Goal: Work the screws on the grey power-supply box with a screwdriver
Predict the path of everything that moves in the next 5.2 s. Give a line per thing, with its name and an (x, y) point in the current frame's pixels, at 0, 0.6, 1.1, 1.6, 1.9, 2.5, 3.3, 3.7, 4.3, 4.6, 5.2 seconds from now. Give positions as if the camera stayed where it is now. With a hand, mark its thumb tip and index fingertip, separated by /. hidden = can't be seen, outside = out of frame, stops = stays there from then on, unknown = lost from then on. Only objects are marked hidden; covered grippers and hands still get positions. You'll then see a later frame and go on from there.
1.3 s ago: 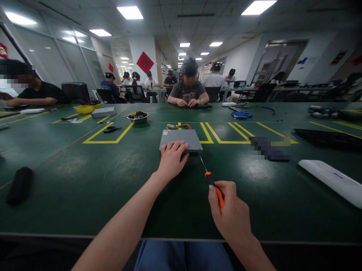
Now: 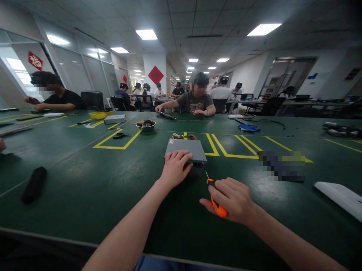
orange and black screwdriver: (213, 191) (221, 185) (217, 186) (218, 182) (216, 183) (216, 184) (205, 185) stops
left hand: (190, 164)/(193, 156) (189, 162)/(183, 149) (189, 161)/(183, 150) (188, 160)/(182, 149) (187, 160)/(178, 148) (188, 160)/(179, 149) (188, 160)/(179, 149) (187, 160)/(179, 149) (188, 160)/(183, 149) stops
right hand: (206, 197)/(210, 193) (218, 191)/(218, 184) (212, 190)/(214, 183) (215, 186)/(216, 178) (213, 191)/(214, 186) (213, 188)/(212, 182) (205, 191)/(202, 185) (202, 189)/(202, 182) (202, 191)/(201, 184) (202, 192)/(201, 190) (199, 194)/(200, 185)

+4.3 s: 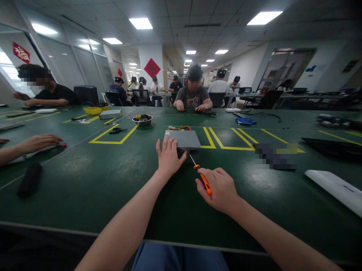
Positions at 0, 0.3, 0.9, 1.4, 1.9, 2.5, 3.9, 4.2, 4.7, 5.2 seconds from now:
orange and black screwdriver: (200, 174) (199, 174) (199, 174) (198, 174) (199, 172) (200, 170) (201, 170) (200, 170) (200, 170) (211, 170)
right hand: (198, 180)/(197, 174) (197, 182)/(197, 181) (195, 184)/(196, 175) (194, 185)/(194, 175) (194, 179)/(196, 171) (199, 178)/(198, 171) (199, 177)/(198, 171) (197, 178)/(197, 174) (200, 177)/(198, 172) (210, 173)/(209, 170)

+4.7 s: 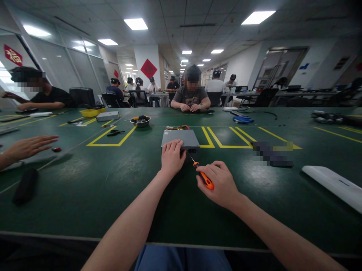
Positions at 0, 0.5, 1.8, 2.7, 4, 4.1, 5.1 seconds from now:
orange and black screwdriver: (200, 169) (210, 169) (208, 169) (210, 168) (207, 171) (207, 172) (198, 172)
right hand: (200, 176)/(197, 172) (209, 172)/(208, 169) (207, 176)/(206, 173) (208, 172)/(208, 167) (205, 178)/(203, 174) (205, 179)/(203, 176) (198, 178)/(196, 175)

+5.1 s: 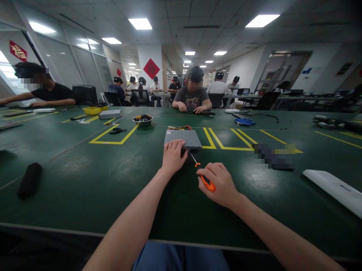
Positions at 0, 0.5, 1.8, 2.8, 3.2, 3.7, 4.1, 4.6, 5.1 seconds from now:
orange and black screwdriver: (201, 172) (198, 173) (200, 170) (196, 172) (191, 188) (198, 186) (206, 174) (202, 172) (205, 170)
right hand: (201, 178)/(198, 175) (194, 182)/(195, 173) (199, 178)/(199, 167) (196, 179)/(194, 177) (186, 178)/(195, 173) (200, 191)/(197, 182) (208, 180)/(205, 173) (204, 178)/(201, 172) (208, 176)/(206, 170)

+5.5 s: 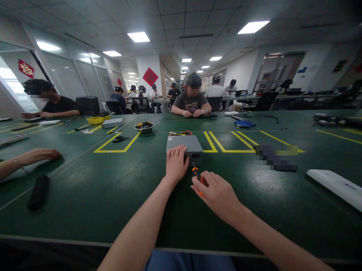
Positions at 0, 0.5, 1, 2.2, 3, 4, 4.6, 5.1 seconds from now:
orange and black screwdriver: (197, 177) (202, 177) (206, 176) (204, 174) (206, 174) (204, 175) stops
left hand: (187, 157)/(187, 149) (188, 158)/(188, 148) (187, 159)/(188, 148) (187, 160)/(188, 149) (187, 160)/(188, 149) (187, 160)/(189, 148) (190, 161)/(194, 161) (186, 158)/(189, 147)
right hand: (196, 185)/(193, 181) (201, 189)/(199, 183) (205, 187)/(203, 181) (204, 186)/(204, 176) (208, 182)/(205, 181) (206, 185)/(202, 180) (202, 188)/(197, 184) (200, 188)/(200, 186)

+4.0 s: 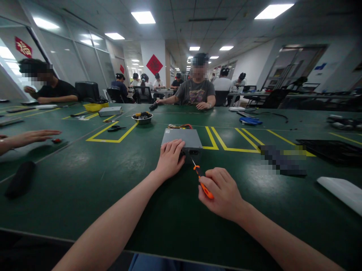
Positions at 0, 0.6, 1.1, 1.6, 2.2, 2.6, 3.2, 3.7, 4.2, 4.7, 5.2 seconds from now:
orange and black screwdriver: (200, 175) (197, 177) (199, 177) (198, 178) (198, 178) (198, 178) (198, 177) (204, 181) (208, 176) (200, 176) (202, 177)
left hand: (183, 156)/(186, 143) (187, 158)/(191, 157) (182, 154)/(186, 142) (183, 155)/(187, 144) stops
right hand: (202, 186)/(198, 181) (196, 189)/(192, 184) (194, 189)/(195, 187) (194, 189)/(194, 184) (200, 189)/(192, 181) (200, 189)/(193, 181) (200, 189)/(193, 181) (201, 189)/(200, 184) (205, 184)/(203, 180) (199, 185)/(196, 180) (201, 186)/(197, 181)

